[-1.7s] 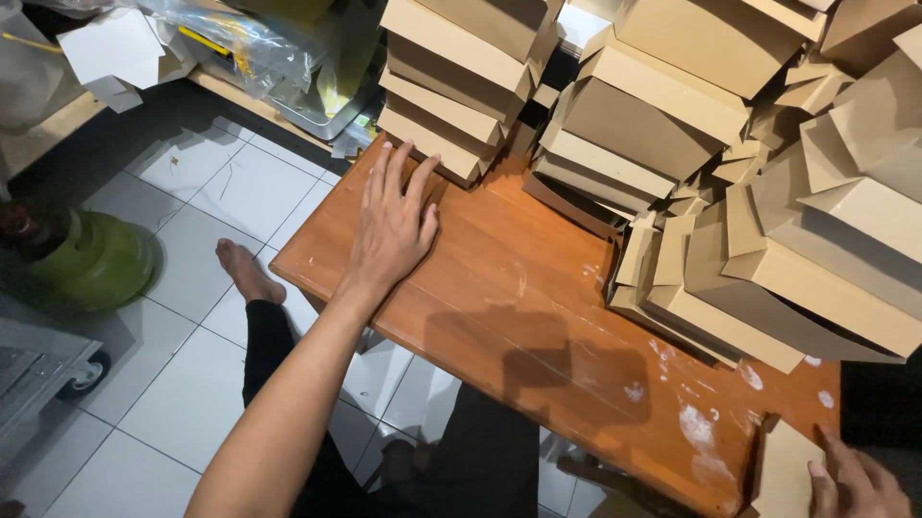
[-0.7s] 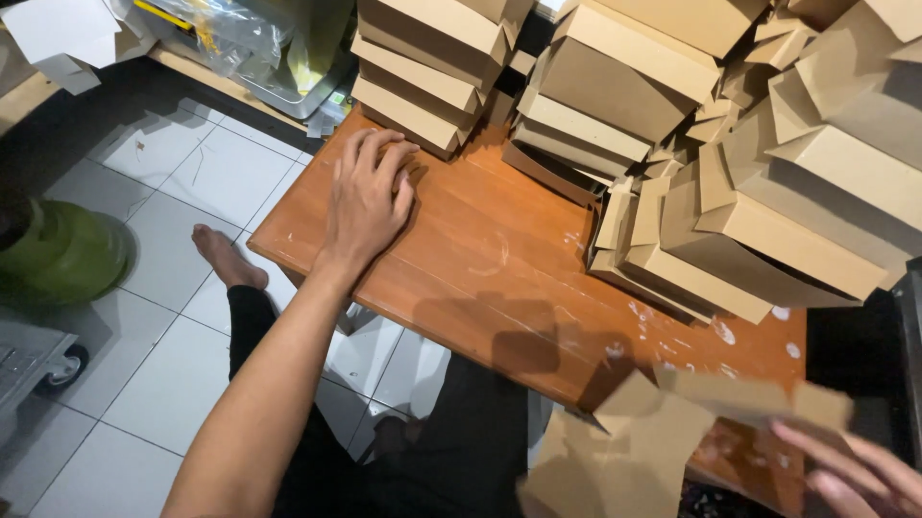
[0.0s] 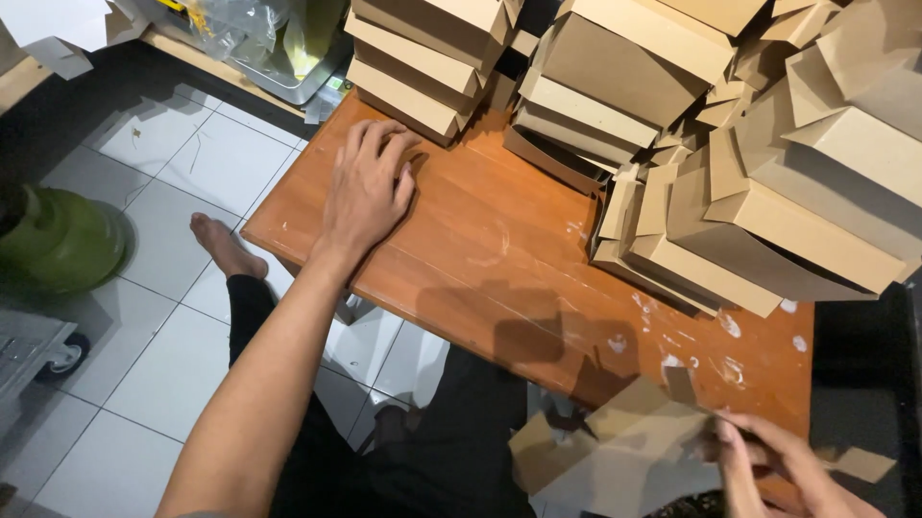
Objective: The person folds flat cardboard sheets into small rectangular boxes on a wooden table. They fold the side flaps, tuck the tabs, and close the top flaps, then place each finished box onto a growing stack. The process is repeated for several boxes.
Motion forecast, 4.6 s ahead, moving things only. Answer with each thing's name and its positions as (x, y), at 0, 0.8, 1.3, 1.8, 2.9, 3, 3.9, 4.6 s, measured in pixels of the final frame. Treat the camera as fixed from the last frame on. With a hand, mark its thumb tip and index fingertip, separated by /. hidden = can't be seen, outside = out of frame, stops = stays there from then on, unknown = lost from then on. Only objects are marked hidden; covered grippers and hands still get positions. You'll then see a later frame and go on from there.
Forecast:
brown cardboard box blank: (648, 453) (554, 390) (409, 326) (396, 293) (420, 270) (419, 271) (427, 283) (385, 291)
left hand: (405, 163)/(411, 143) (400, 158)/(412, 148) (384, 236)/(403, 215) (366, 226)/(380, 192) (403, 219)/(371, 171) (403, 218)/(371, 170) (324, 337)/(349, 322) (450, 284)/(509, 278)
right hand: (761, 496)/(729, 419) (502, 363)/(506, 310) (384, 250)/(393, 218) (489, 396)/(481, 384) (471, 279)/(468, 243) (434, 280)/(422, 232) (443, 241)/(438, 199) (426, 277)/(413, 262)

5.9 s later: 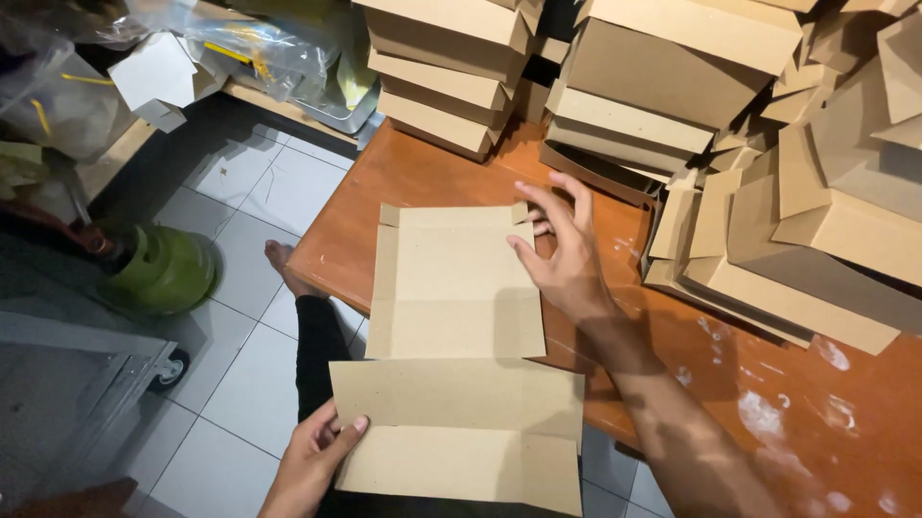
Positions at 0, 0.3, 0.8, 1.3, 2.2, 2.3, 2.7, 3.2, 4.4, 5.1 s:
brown cardboard box blank: (455, 353) (450, 311) (467, 332) (452, 333) (457, 321) (452, 325) (449, 312) (456, 305) (436, 281) (462, 271)
left hand: (365, 414)/(367, 384) (345, 395)/(363, 375) (357, 374)/(398, 368) (332, 298)/(342, 285) (406, 206)/(403, 177) (404, 210)/(400, 179) (415, 233)/(410, 210) (389, 207)/(426, 197) (366, 206)/(383, 195) (397, 256)/(409, 227)
right hand: (511, 240)/(521, 188) (533, 223)/(545, 181) (511, 252)/(518, 215) (512, 271)/(508, 227) (533, 244)/(534, 183) (540, 227)/(532, 185) (522, 218)/(506, 202) (535, 211)/(524, 207) (500, 269)/(491, 269) (525, 242)/(514, 245)

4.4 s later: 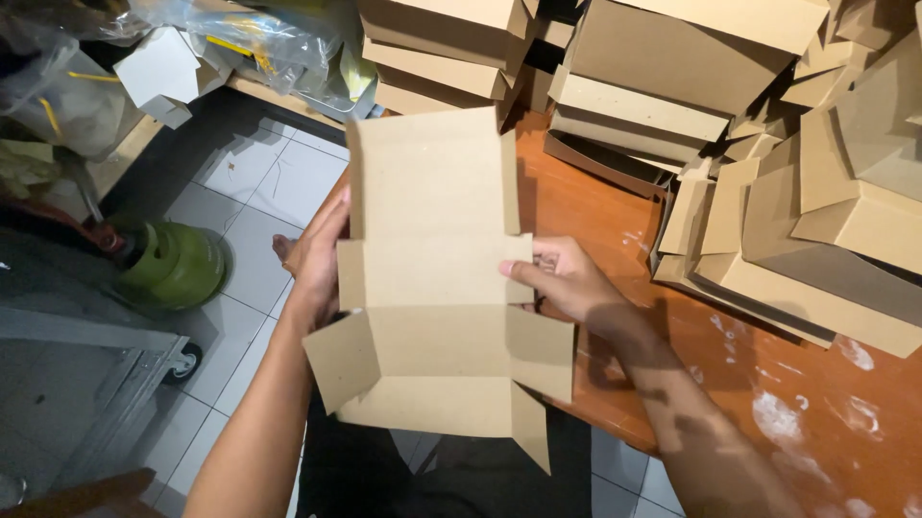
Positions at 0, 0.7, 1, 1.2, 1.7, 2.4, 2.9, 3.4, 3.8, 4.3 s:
brown cardboard box blank: (436, 281) (464, 271) (453, 263) (442, 299) (426, 251) (429, 250) (412, 240) (426, 249) (440, 256) (451, 258)
left hand: (364, 204)/(382, 192) (396, 256)/(409, 225) (394, 273)/(390, 219) (386, 239)/(383, 199) (327, 234)/(317, 213) (348, 224)/(339, 196) (321, 202)/(298, 182) (343, 225)/(324, 201) (368, 229)/(364, 198) (318, 357)/(333, 344)
right hand: (502, 268)/(493, 268) (528, 240)/(517, 243) (515, 244)/(502, 236) (539, 219)/(508, 223) (530, 245)/(507, 207) (522, 244)/(534, 181) (539, 251)/(536, 204) (517, 269)/(502, 231) (500, 287)/(529, 230) (496, 287)/(497, 245)

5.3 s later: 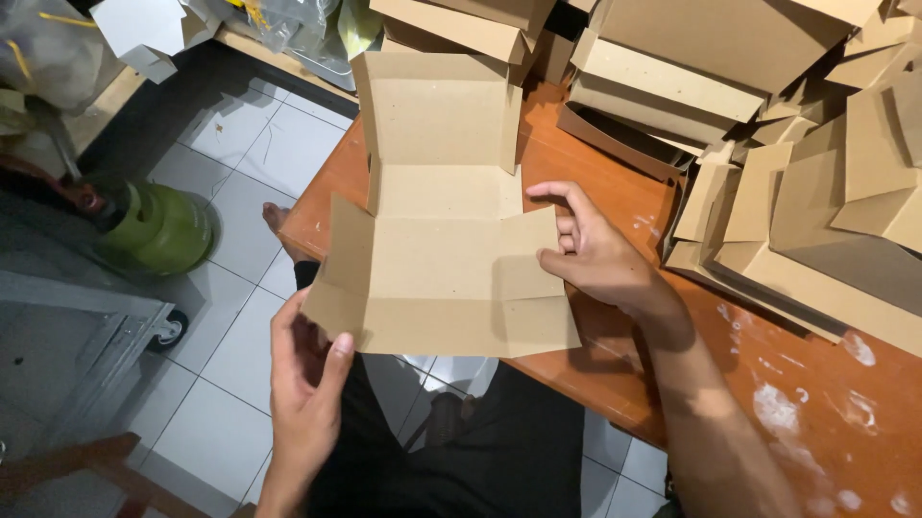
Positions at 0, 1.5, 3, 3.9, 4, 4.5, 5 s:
brown cardboard box blank: (439, 223) (416, 218) (346, 283) (458, 181) (459, 181) (462, 181) (465, 201)
left hand: (343, 339)/(319, 288) (366, 333)/(341, 269) (380, 358)/(283, 300) (415, 212)/(406, 157) (415, 206)/(401, 153) (411, 205)/(407, 162) (363, 210)/(407, 181)
right hand: (541, 256)/(525, 198) (495, 260)/(509, 256) (469, 279)/(467, 257) (544, 216)/(572, 148) (542, 212)/(563, 146) (542, 220)/(559, 130) (540, 209)/(560, 160)

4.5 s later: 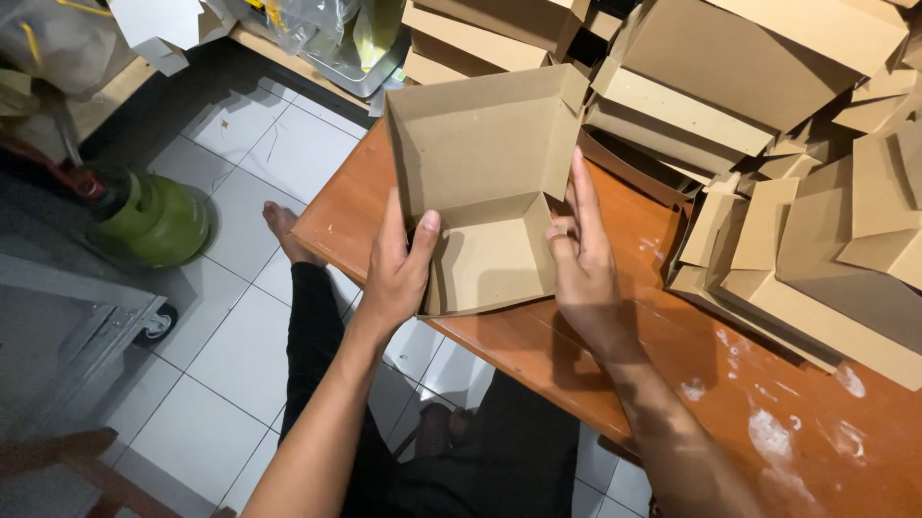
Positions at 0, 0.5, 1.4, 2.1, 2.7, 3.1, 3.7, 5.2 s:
brown cardboard box blank: (483, 194) (484, 213) (489, 255) (455, 238) (485, 248) (477, 241) (523, 238) (479, 220)
left hand: (432, 214)/(429, 172) (388, 216)/(428, 190) (382, 268)/(418, 220) (419, 295)/(369, 222) (440, 322)/(399, 221) (460, 300)/(405, 180) (456, 321)/(449, 216) (437, 255)/(407, 174)
right hand: (558, 236)/(581, 152) (555, 226)/(576, 180) (619, 262)/(546, 213) (496, 288)/(516, 215) (533, 239)/(547, 227) (568, 225)/(562, 224) (611, 202)/(617, 189) (550, 232)/(588, 203)

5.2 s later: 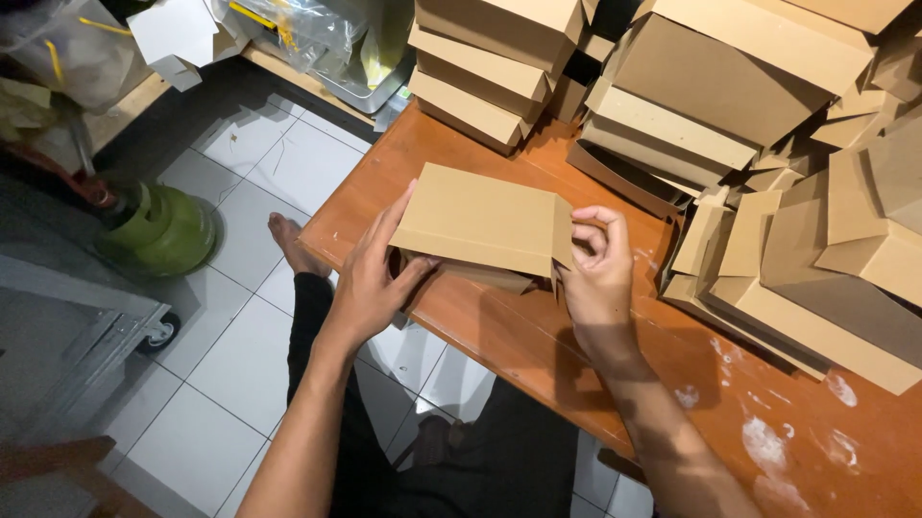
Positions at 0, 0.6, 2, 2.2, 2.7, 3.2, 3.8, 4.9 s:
brown cardboard box blank: (480, 227) (477, 226) (470, 226) (485, 236) (505, 239) (511, 240) (496, 244) (492, 246)
left hand: (439, 260)/(412, 183) (425, 254)/(409, 184) (420, 272)/(413, 191) (434, 300)/(426, 212) (473, 319)/(437, 204) (439, 283)/(455, 225) (426, 284)/(438, 245) (437, 302)/(451, 270)
right hand: (548, 239)/(584, 212) (572, 251)/(546, 209) (504, 278)/(513, 207) (522, 263)/(520, 203) (554, 259)/(537, 200) (570, 244)/(556, 189) (545, 273)/(533, 211) (532, 285)/(524, 209)

